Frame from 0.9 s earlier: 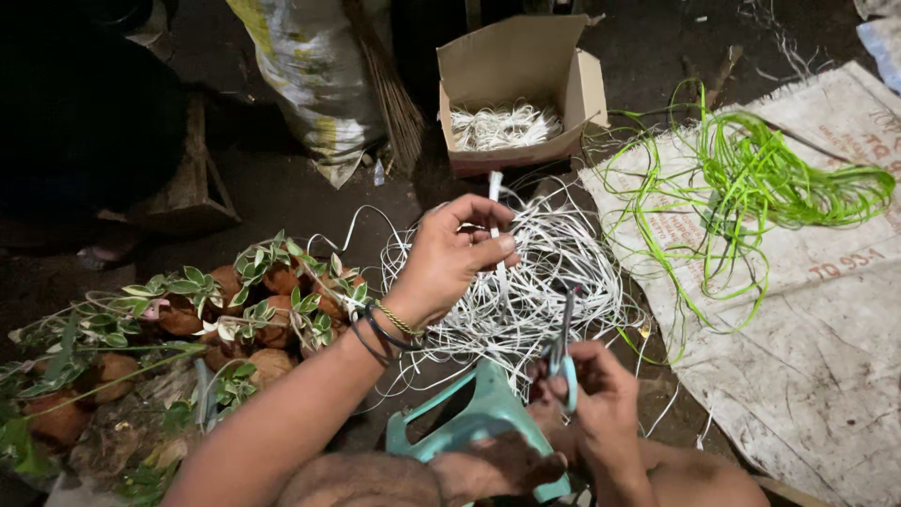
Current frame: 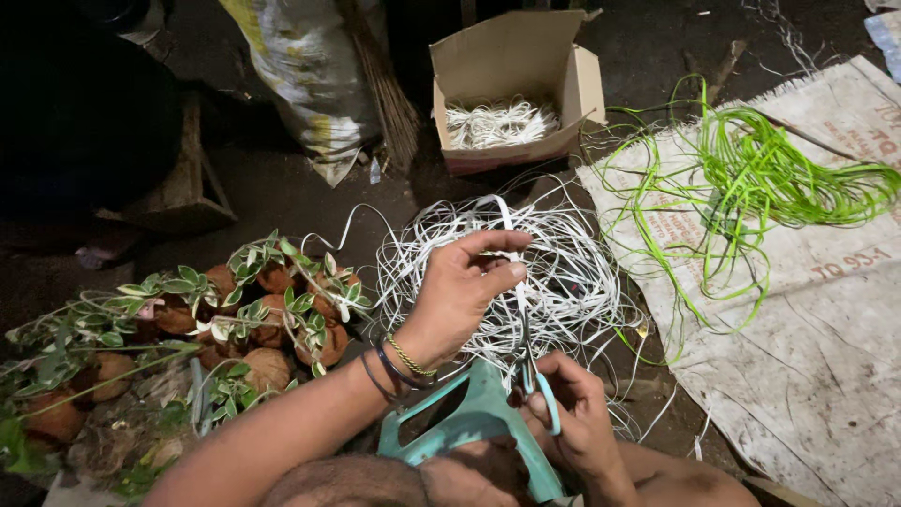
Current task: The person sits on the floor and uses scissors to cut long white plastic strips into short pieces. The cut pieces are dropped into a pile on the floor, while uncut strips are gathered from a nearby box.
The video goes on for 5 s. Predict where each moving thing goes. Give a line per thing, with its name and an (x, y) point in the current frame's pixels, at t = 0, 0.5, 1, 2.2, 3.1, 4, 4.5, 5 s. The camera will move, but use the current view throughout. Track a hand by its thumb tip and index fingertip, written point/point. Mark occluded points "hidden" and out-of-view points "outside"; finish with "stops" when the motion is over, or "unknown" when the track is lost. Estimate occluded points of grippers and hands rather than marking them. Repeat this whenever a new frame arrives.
scissors with light blue handles: (532, 375) (576, 411) (584, 432) (590, 434) (588, 430) (590, 428) (585, 428) (583, 428)
long white plastic strip: (514, 256) (569, 272) (587, 288) (591, 291) (588, 291) (586, 304) (581, 304) (570, 287)
left hand: (526, 271)/(532, 240) (581, 302)/(589, 249) (595, 333)/(606, 265) (597, 329)/(610, 276) (603, 329)/(605, 282) (590, 326)/(601, 299) (588, 323)/(599, 294) (588, 306)/(597, 272)
right hand: (532, 400)/(528, 383) (564, 434)/(562, 394) (571, 468)/(574, 419) (582, 481)/(573, 417) (581, 478)/(571, 410) (574, 466)/(574, 419) (573, 462)/(579, 428) (570, 467)/(576, 432)

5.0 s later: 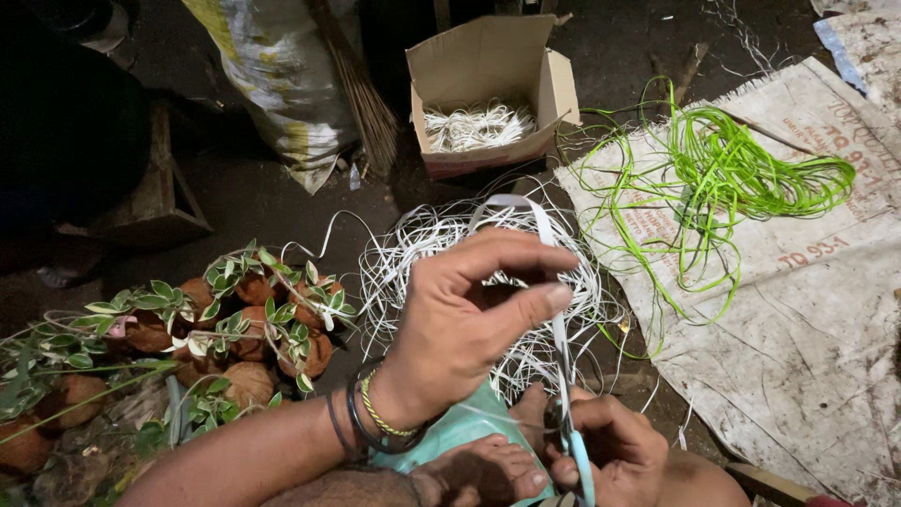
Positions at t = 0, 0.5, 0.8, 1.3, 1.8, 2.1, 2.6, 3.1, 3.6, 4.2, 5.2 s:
long white plastic strip: (552, 282) (565, 299) (550, 278) (570, 301) (561, 291) (570, 300) (558, 284) (568, 293) (559, 281) (566, 292) (558, 281)
left hand: (570, 300)/(578, 266) (572, 316)/(583, 282) (562, 301)/(566, 261) (577, 322)/(584, 289) (572, 307)/(580, 274) (577, 317)/(584, 285) (569, 305)/(578, 267) (573, 306)/(581, 277) (571, 304)/(577, 259) (577, 313)/(585, 272) (572, 305)/(570, 261)

